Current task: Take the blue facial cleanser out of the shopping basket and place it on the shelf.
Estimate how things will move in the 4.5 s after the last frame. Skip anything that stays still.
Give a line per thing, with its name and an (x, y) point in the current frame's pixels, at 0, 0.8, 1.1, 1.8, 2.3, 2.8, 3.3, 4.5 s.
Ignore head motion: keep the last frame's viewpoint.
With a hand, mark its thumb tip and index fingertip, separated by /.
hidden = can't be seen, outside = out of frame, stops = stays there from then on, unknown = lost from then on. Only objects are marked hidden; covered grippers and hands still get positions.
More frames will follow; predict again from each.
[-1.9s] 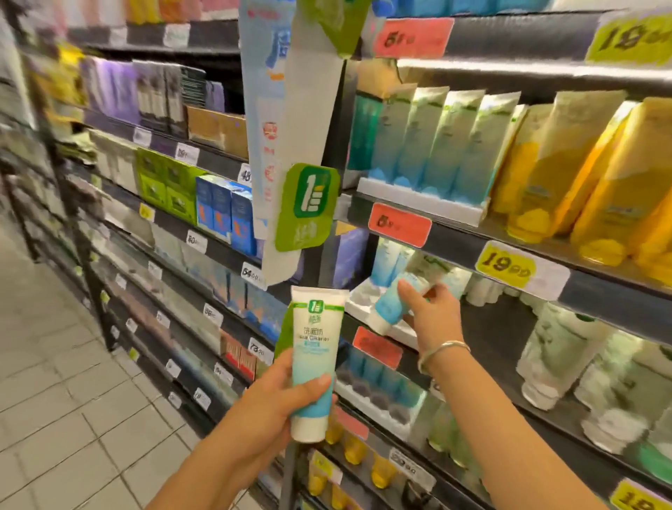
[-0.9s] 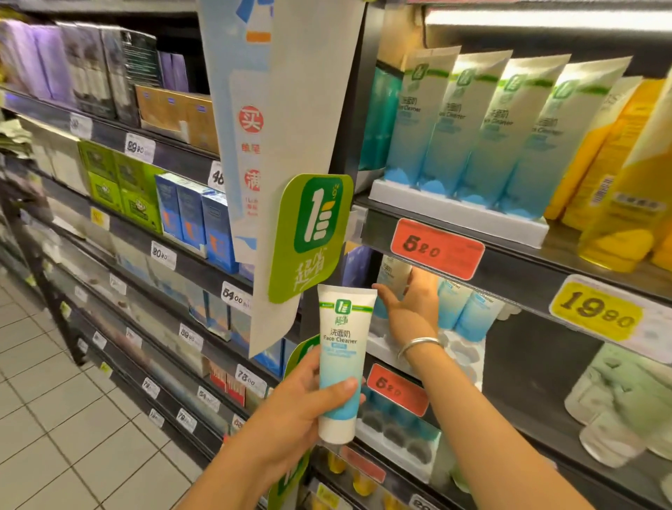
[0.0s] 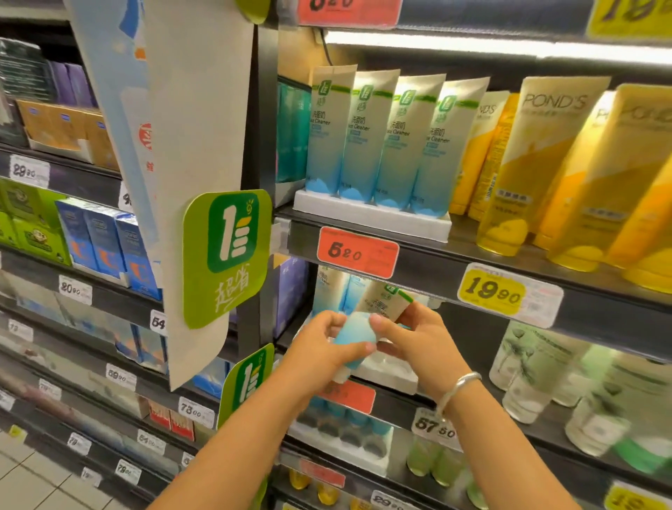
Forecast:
blue and white facial cleanser tube: (368, 326) (354, 301) stops
left hand: (374, 342)/(359, 323) (344, 320)/(343, 296) (337, 327)/(343, 317) outside outside unknown
right hand: (367, 317)/(367, 304) (349, 282)/(358, 308) (364, 304)/(370, 299) outside unknown

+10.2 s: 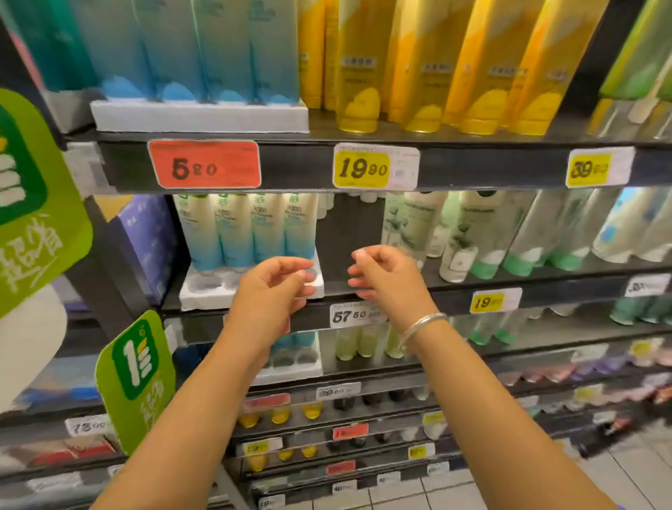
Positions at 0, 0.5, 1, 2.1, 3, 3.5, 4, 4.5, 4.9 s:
left hand: (306, 271)/(313, 264) (421, 455)/(435, 458) outside outside outside outside outside outside outside/(568, 492)
right hand: (355, 252)/(353, 259) outside outside outside outside outside outside outside outside

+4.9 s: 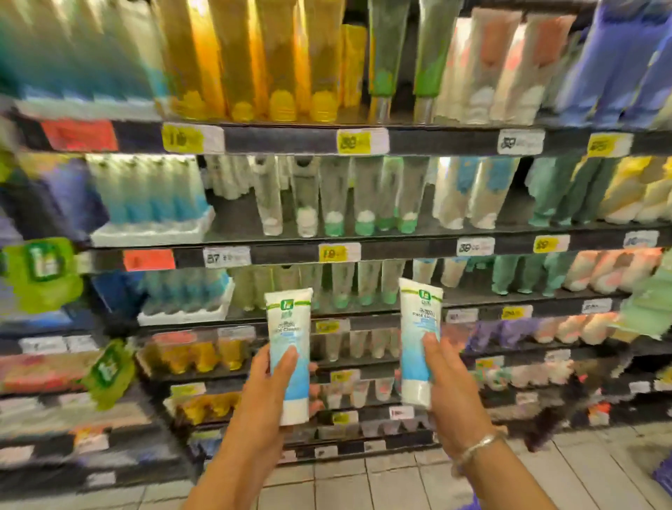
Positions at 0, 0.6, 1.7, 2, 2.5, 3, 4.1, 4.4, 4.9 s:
blue and white facial cleanser tube: (419, 342) (142, 250) (100, 194) stops
blue and white facial cleanser tube: (290, 354) (30, 310) (53, 266) (81, 264) (142, 208) (134, 187) (127, 196) stops
left hand: (298, 352)/(297, 342) (28, 307)/(57, 299) (56, 266)/(69, 257) (84, 261)/(95, 258) (154, 221)/(144, 211) (140, 207)/(120, 181) (152, 279)/(153, 271) (231, 371)/(238, 366) (445, 489)/(451, 491)
right hand: (421, 335)/(409, 335) (139, 247)/(133, 241) (91, 207)/(108, 196) (109, 203)/(120, 196) (139, 204)/(142, 189) (128, 184)/(130, 182) (220, 263)/(213, 268) (316, 403)/(306, 407) outside

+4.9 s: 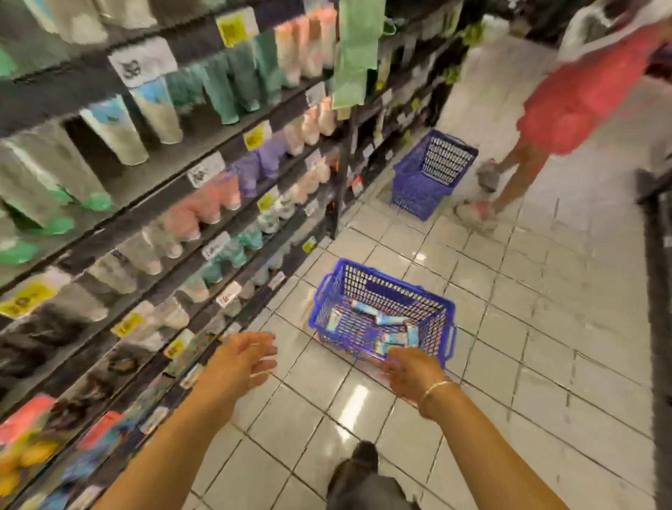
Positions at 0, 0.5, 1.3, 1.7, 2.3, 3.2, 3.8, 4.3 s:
blue and white facial cleanser tube: (413, 335) (413, 335) (412, 334) (409, 337) (394, 323) (352, 181) (124, 215) outside
blue and white facial cleanser tube: (334, 320) (334, 320) (333, 322) (332, 326) (350, 318) (287, 204) outside hidden
left hand: (270, 342)/(275, 339) (347, 290)/(350, 287) (336, 332)/(328, 330) (334, 336)/(325, 328) (356, 319)/(349, 321) (291, 201)/(289, 201) outside/(10, 304) unknown
right hand: (384, 354)/(384, 355) (421, 327)/(419, 325) (405, 343)/(417, 337) (400, 340)/(412, 344) (386, 322)/(389, 324) (347, 179)/(346, 182) (99, 205)/(96, 213) outside

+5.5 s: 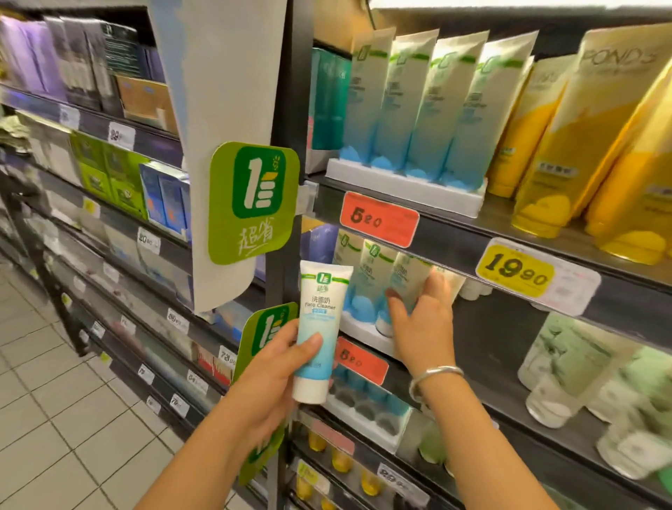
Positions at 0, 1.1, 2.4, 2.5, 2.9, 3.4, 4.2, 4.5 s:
blue and white facial cleanser tube: (318, 331) (466, 316) (435, 300) (435, 300) hidden hidden hidden hidden
left hand: (323, 343)/(332, 321) (455, 327)/(452, 293) (390, 497)/(400, 494) outside outside unknown
right hand: (388, 291)/(407, 270) (465, 307)/(479, 304) outside outside unknown

